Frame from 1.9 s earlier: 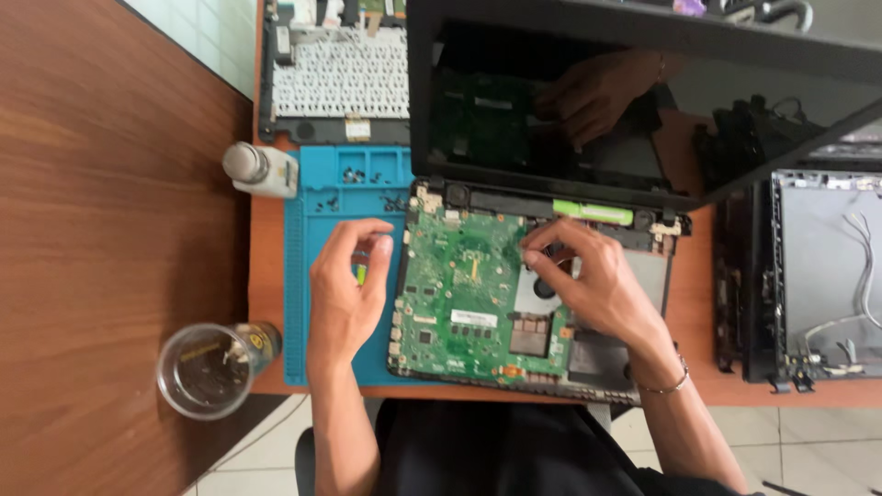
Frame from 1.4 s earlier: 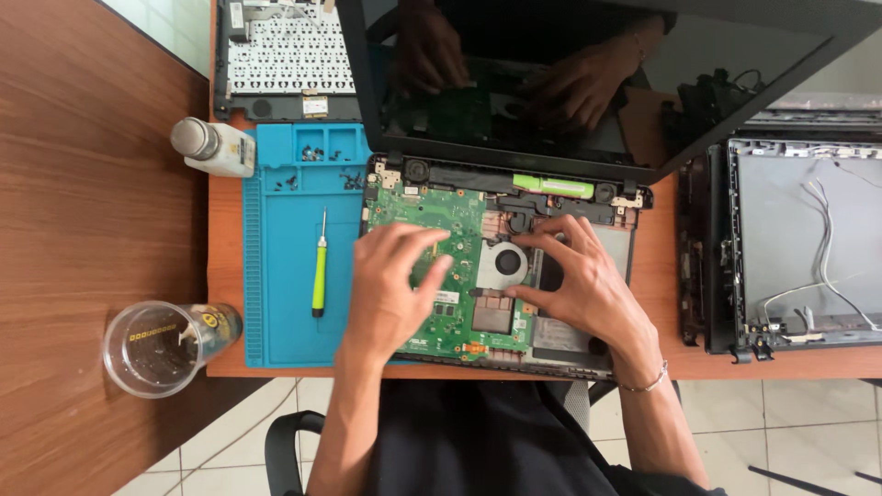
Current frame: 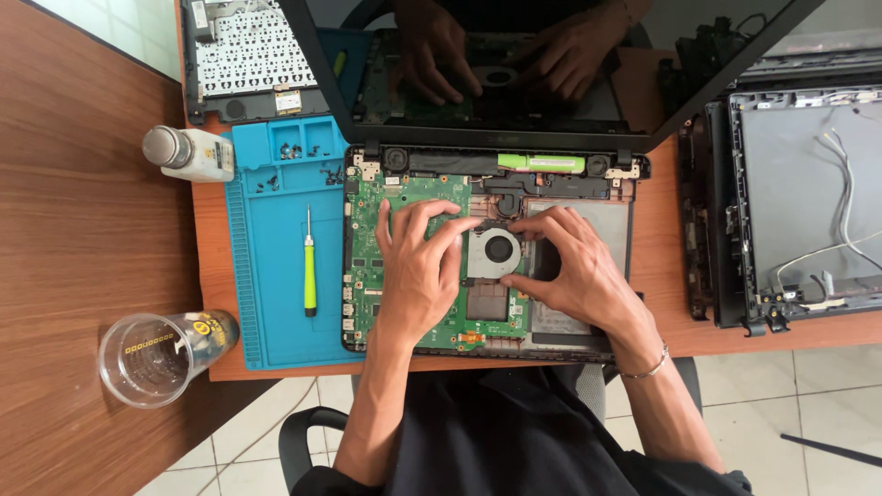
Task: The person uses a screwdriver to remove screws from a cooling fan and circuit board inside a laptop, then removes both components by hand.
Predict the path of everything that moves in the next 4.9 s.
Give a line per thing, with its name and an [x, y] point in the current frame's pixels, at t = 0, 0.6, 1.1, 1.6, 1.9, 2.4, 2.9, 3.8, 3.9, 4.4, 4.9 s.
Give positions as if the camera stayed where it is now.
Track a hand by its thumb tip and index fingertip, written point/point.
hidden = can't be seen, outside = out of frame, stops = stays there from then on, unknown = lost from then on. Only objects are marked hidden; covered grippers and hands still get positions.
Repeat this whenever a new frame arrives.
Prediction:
silver cooling fan: [493, 252] [495, 249] [499, 253] [499, 263] [502, 269] [501, 269] [499, 258] [468, 250] [445, 241] [341, 263] [332, 262]
left hand: [456, 239]/[476, 222] [489, 289]/[478, 216] [500, 282]/[479, 221] [490, 259]/[475, 244] [504, 270]/[484, 224] [497, 256]/[491, 239] [488, 256]/[482, 233] [449, 235]/[451, 229] [423, 228]/[424, 219] [301, 229]/[330, 212] [299, 232]/[326, 237]
right hand: [505, 284]/[516, 227] [510, 282]/[519, 224] [524, 265]/[521, 227] [525, 265]/[517, 240] [524, 260]/[514, 237] [513, 271]/[510, 239] [512, 274]/[508, 240] [535, 248]/[535, 241] [553, 234]/[554, 216] [602, 232]/[654, 169] [595, 236]/[659, 159]

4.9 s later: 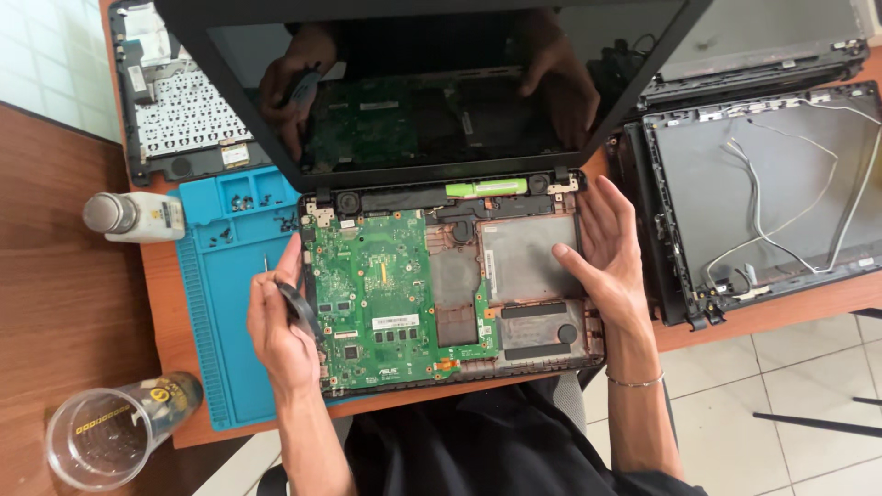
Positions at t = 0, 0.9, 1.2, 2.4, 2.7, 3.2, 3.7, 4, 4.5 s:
silver cooling fan: [299, 309] [319, 294] [326, 286] [219, 146] [225, 110] [221, 102] [224, 109] stops
left hand: [262, 282]/[290, 284] [278, 270]/[306, 272] [284, 267]/[305, 262] [160, 143]/[154, 128] [157, 108]/[167, 94] [159, 115]/[170, 90] [142, 122]/[157, 97] [171, 167]/[183, 155] [301, 254]/[293, 228]
right hand: [552, 251]/[600, 173] [538, 249]/[582, 182] [447, 280]/[452, 230] [236, 207]/[240, 134] [233, 172]/[254, 96] [221, 147]/[237, 70] [226, 189]/[231, 117] [304, 262]/[290, 251] [524, 230]/[526, 199]

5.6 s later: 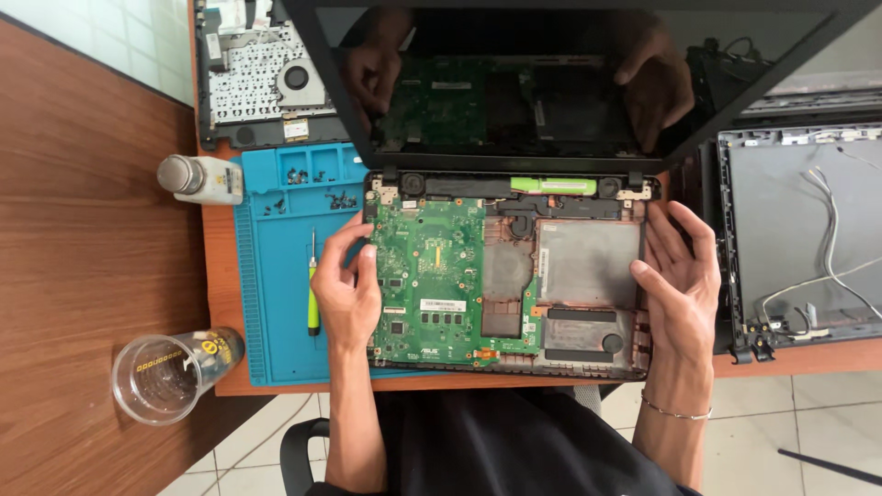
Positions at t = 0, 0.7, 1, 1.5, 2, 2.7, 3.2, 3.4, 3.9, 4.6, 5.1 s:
left hand: [372, 247]/[369, 229] [363, 252]/[364, 232] [380, 247]/[374, 228] [454, 231]/[448, 205] [454, 233]/[448, 211] [455, 237]/[450, 223] [452, 242]/[445, 230] [454, 242]/[449, 239] [460, 248]/[459, 245] [458, 239]/[453, 232] [457, 236]/[451, 228]
right hand: [631, 269]/[676, 204] [624, 246]/[661, 194] [574, 240]/[584, 213] [503, 229]/[484, 173] [507, 225]/[483, 161] [499, 215]/[457, 146] [504, 215]/[464, 143] [520, 216]/[483, 144] [531, 229]/[494, 155] stops

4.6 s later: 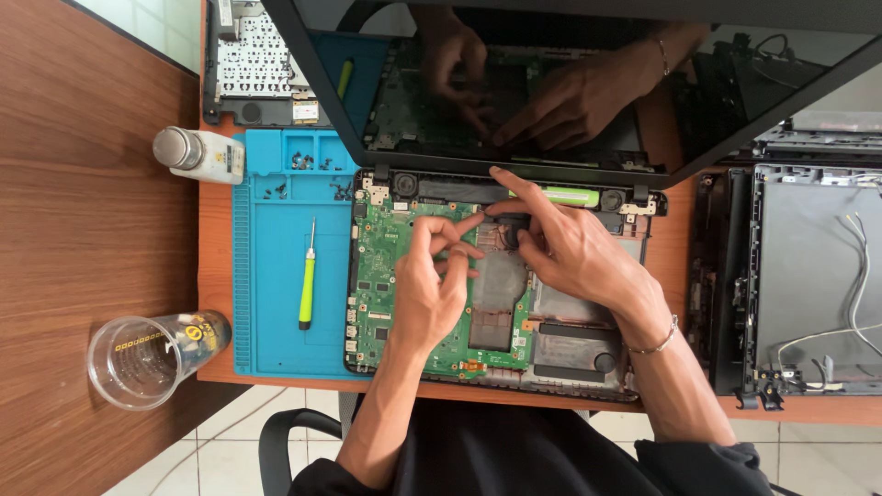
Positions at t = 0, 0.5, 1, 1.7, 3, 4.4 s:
left hand: [458, 244]/[454, 237] [458, 242]/[452, 232] [460, 245]/[451, 233] [455, 237]/[442, 219] [468, 227]/[457, 201] [475, 243]/[460, 217]

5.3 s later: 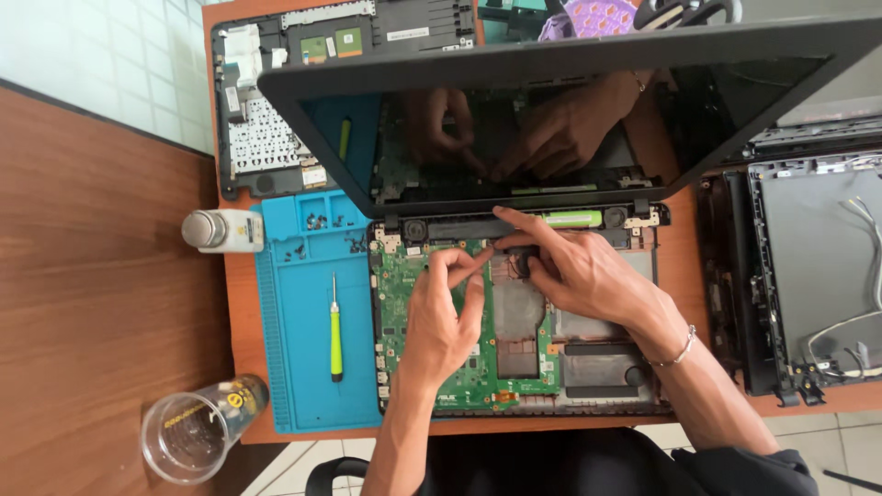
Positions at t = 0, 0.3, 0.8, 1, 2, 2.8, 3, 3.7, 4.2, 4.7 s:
left hand: [479, 275]/[465, 261] [479, 273]/[465, 262] [481, 276]/[465, 261] [473, 269]/[456, 258] [479, 268]/[462, 258] [477, 257]/[473, 239] [471, 252]/[474, 237] [461, 253]/[460, 235] [467, 272]/[453, 258] [465, 274]/[451, 260]
right hand: [538, 269]/[504, 204] [538, 267]/[505, 202] [544, 271]/[507, 205] [542, 272]/[507, 206] [542, 269]/[507, 205] [538, 268]/[505, 206] [540, 271]/[507, 205] [540, 271]/[507, 204] [526, 261]/[478, 193] [505, 260]/[441, 225]

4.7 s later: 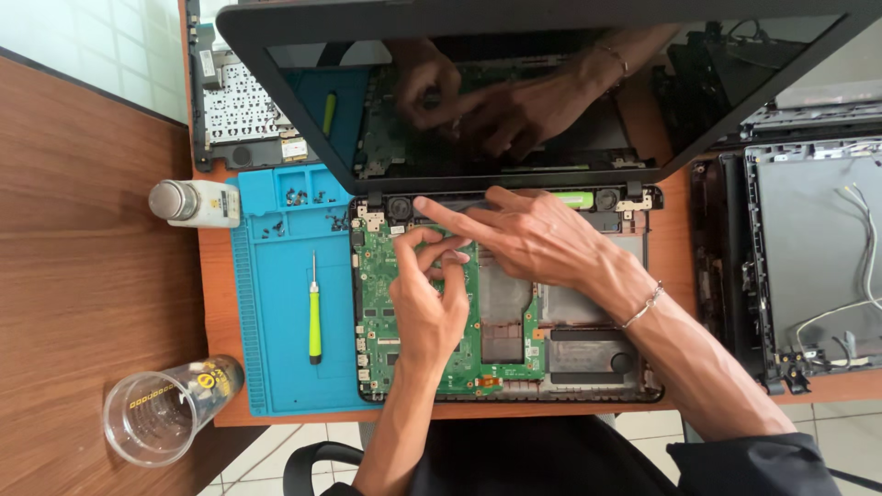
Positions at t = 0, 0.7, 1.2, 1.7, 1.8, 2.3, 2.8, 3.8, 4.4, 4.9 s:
left hand: [450, 252]/[436, 237] [449, 253]/[435, 240] [448, 252]/[434, 239] [460, 248]/[444, 232] [461, 247]/[444, 231] [468, 242]/[454, 226] [460, 242]/[448, 231] [464, 240]/[450, 227] stops
right hand: [492, 239]/[426, 199] [495, 244]/[434, 201] [497, 235]/[443, 189] [509, 242]/[481, 176] [509, 242]/[482, 173] [516, 237]/[490, 166] stops

